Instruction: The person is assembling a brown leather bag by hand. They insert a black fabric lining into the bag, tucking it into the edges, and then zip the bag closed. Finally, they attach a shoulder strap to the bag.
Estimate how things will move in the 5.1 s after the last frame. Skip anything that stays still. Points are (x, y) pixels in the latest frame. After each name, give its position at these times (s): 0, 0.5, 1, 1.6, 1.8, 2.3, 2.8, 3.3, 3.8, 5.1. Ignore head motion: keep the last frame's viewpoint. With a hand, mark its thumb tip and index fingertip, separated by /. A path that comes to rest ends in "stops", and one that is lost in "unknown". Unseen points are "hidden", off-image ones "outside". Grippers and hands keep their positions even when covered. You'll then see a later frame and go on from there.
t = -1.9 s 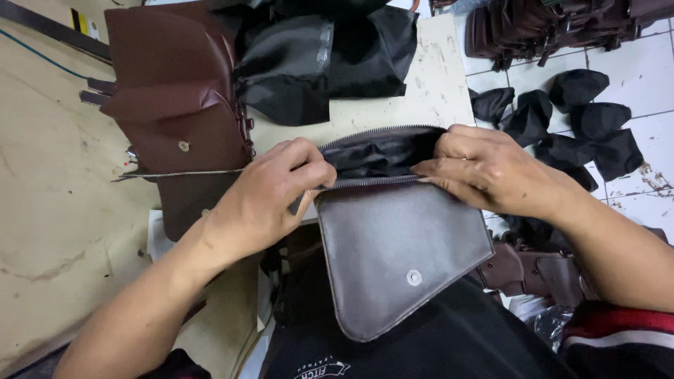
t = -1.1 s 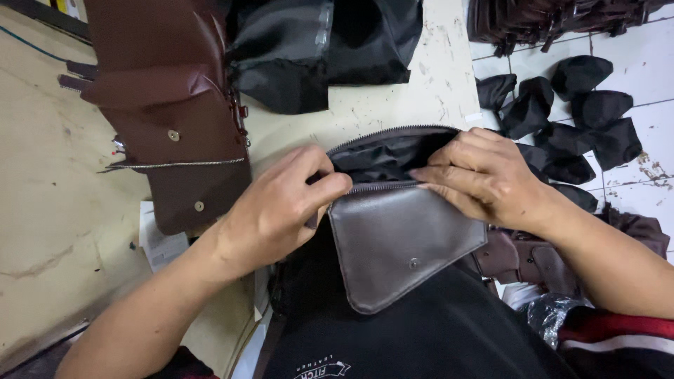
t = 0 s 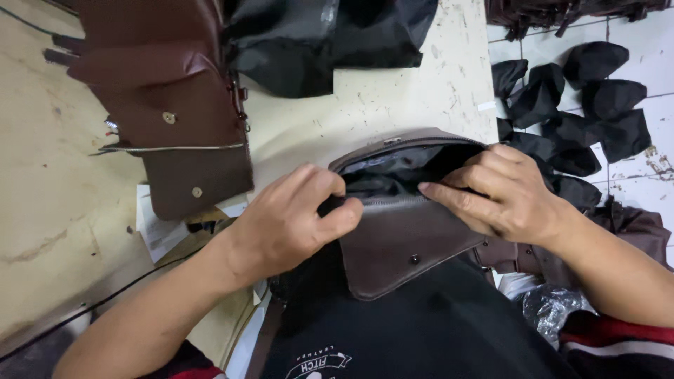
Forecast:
brown leather bag with black lining: (405, 202) (407, 198) (407, 190) (404, 184) (401, 185) (398, 181) stops
left hand: (330, 187)/(350, 205) (345, 199)/(359, 203) (344, 184)/(359, 188) (336, 193)/(351, 190) (336, 197)/(347, 192) (343, 204)/(344, 202) (352, 208)/(344, 214) (351, 209)/(339, 220) (342, 215)/(358, 222) (342, 217)/(369, 216)
right hand: (438, 190)/(424, 186) (405, 180)/(401, 170) (396, 170)/(411, 174) (418, 179)/(427, 183) (419, 181)/(423, 185) (426, 193)/(411, 191) (426, 208)/(426, 198) (415, 199)/(418, 192) (416, 204)/(416, 203) (405, 209)/(395, 208)

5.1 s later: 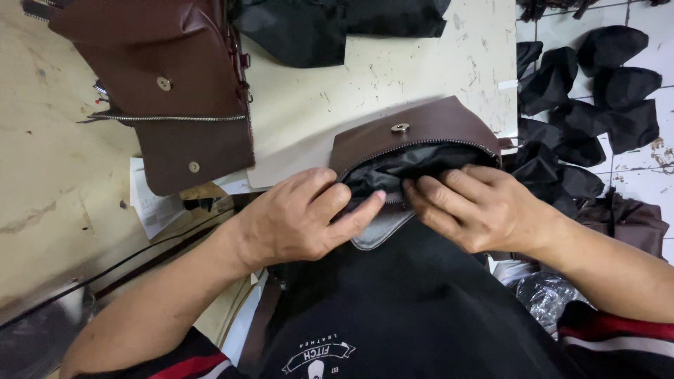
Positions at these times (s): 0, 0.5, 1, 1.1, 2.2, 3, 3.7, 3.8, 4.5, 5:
left hand: (352, 198)/(382, 198) (354, 193)/(373, 196) (355, 196)/(373, 194) (352, 191)/(371, 194) (383, 202)/(383, 192) (385, 195)/(382, 192) (385, 191)/(392, 184) (385, 195)/(395, 183) (384, 191)/(397, 183) (364, 186)/(353, 183)
right hand: (420, 192)/(409, 190) (424, 195)/(408, 189) (426, 191)/(408, 186) (431, 196)/(411, 185) (430, 198)/(437, 172) (431, 191)/(412, 179) (427, 191)/(404, 179) (429, 192)/(403, 179) (425, 184)/(417, 173) (405, 178)/(399, 168)

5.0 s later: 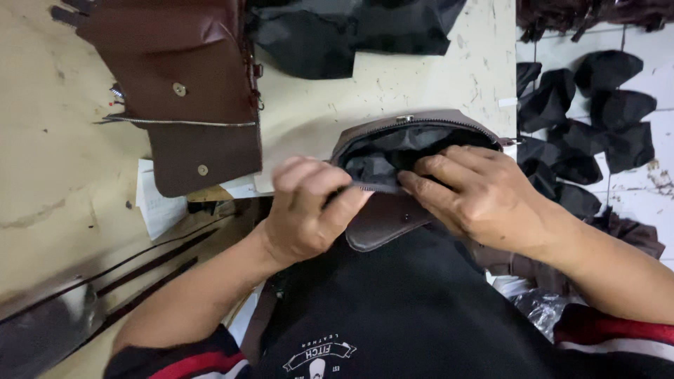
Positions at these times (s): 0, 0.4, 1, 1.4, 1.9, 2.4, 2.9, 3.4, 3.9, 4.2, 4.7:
brown leather bag with black lining: (411, 171) (399, 169) (403, 168) (398, 163) (403, 155) (419, 165) (419, 169) (418, 162) (418, 161) (416, 162) (413, 168)
left hand: (370, 191)/(360, 188) (368, 200)/(293, 171) (356, 188)/(300, 162) (360, 179)/(307, 153) (355, 178)/(309, 149) (388, 175)/(385, 178) (369, 170)/(360, 175) (375, 180)/(366, 179) (373, 187)/(375, 172) (372, 187)/(375, 177) (370, 183)/(363, 178)
right hand: (410, 185)/(404, 175) (405, 182)/(392, 175) (385, 170)/(385, 167) (361, 174)/(361, 165) (373, 145)/(374, 133) (422, 191)/(421, 166) (427, 167)/(431, 170) (442, 180)/(424, 174) (434, 187)/(419, 184) (439, 183)/(420, 183) (420, 170)/(417, 164)

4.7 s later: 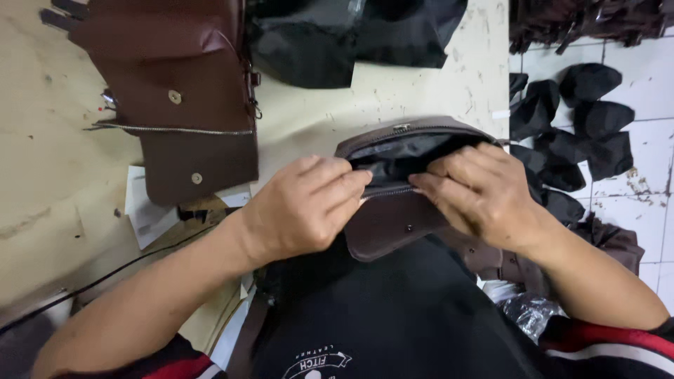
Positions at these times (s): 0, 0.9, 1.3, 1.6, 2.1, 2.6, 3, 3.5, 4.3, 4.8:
brown leather bag with black lining: (411, 181) (406, 189) (414, 195) (418, 189) (417, 192) (420, 192) (422, 191) (421, 196) (413, 200) (412, 183)
left hand: (368, 195)/(362, 190) (350, 166)/(344, 179) (368, 182)/(352, 195) (368, 179)/(353, 211) (372, 194)/(361, 211) (375, 194)/(359, 220) (373, 181)/(365, 201) (367, 179)/(366, 190) (373, 188)/(353, 202) (364, 170)/(361, 185)
right hand: (418, 183)/(415, 177) (414, 174)/(401, 161) (427, 180)/(422, 171) (413, 200)/(410, 170) (424, 200)/(402, 182) (409, 207)/(398, 189) (411, 202)/(401, 190) (411, 205)/(387, 193) (404, 207)/(386, 200) (388, 193)/(382, 182)

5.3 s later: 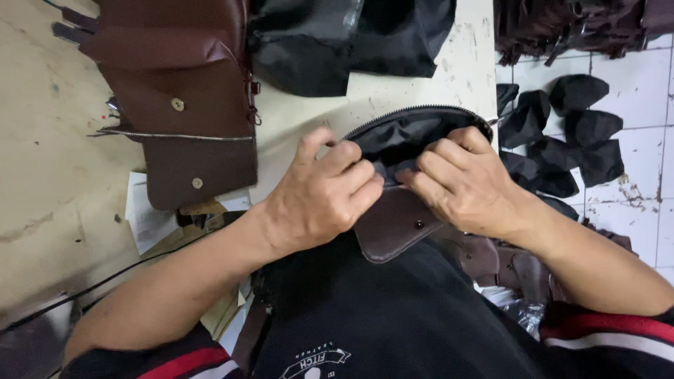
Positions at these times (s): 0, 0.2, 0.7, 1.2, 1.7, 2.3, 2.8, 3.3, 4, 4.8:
brown leather bag with black lining: (411, 175) (410, 200) (399, 180) (393, 160) (395, 154) (397, 158) (401, 177) (389, 175) (388, 176) (396, 180)
left hand: (379, 170)/(371, 181) (368, 168)/(369, 181) (352, 155)/(359, 161) (339, 141)/(349, 144) (337, 132)/(346, 143) (409, 154)/(403, 165) (343, 153)/(342, 157) (332, 165)/(327, 161) (322, 153)/(323, 157) (326, 161)/(330, 173)
right hand: (404, 170)/(406, 173) (439, 172)/(456, 183) (435, 162)/(411, 157) (432, 146)/(416, 137) (434, 143)/(435, 122) (433, 146)/(444, 153) (460, 156)/(451, 149) (356, 176)/(336, 160) (359, 189)/(326, 166) (371, 175)/(382, 186)

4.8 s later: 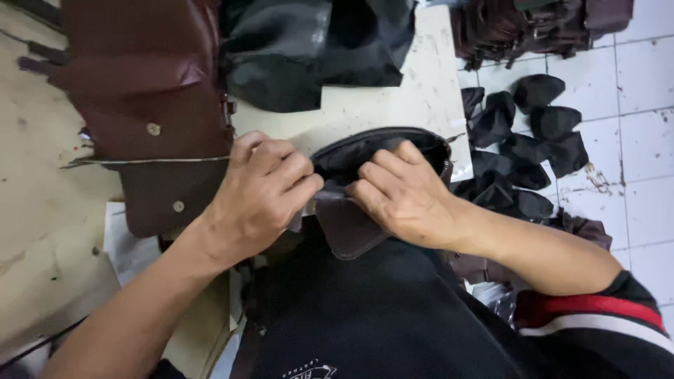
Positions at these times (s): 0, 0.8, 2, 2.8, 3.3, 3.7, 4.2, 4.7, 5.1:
brown leather bag with black lining: (376, 184) (364, 179) (337, 140) (341, 129) (338, 132) (332, 133) (340, 127) (346, 123) (345, 125)
left hand: (307, 172)/(312, 183) (324, 135)/(297, 115) (369, 140)/(382, 138) (373, 147)/(375, 140) (366, 143)/(346, 150) (356, 127)/(352, 132) (351, 138)/(367, 153) (380, 168)/(368, 156) (367, 163)/(353, 163)
right hand: (352, 181)/(364, 191) (433, 198)/(443, 190) (416, 167)/(406, 147) (405, 163)/(389, 145) (388, 170)/(382, 151) (389, 168)/(383, 158) (407, 155)/(391, 131) (408, 153)/(394, 138) (407, 150)/(394, 142)

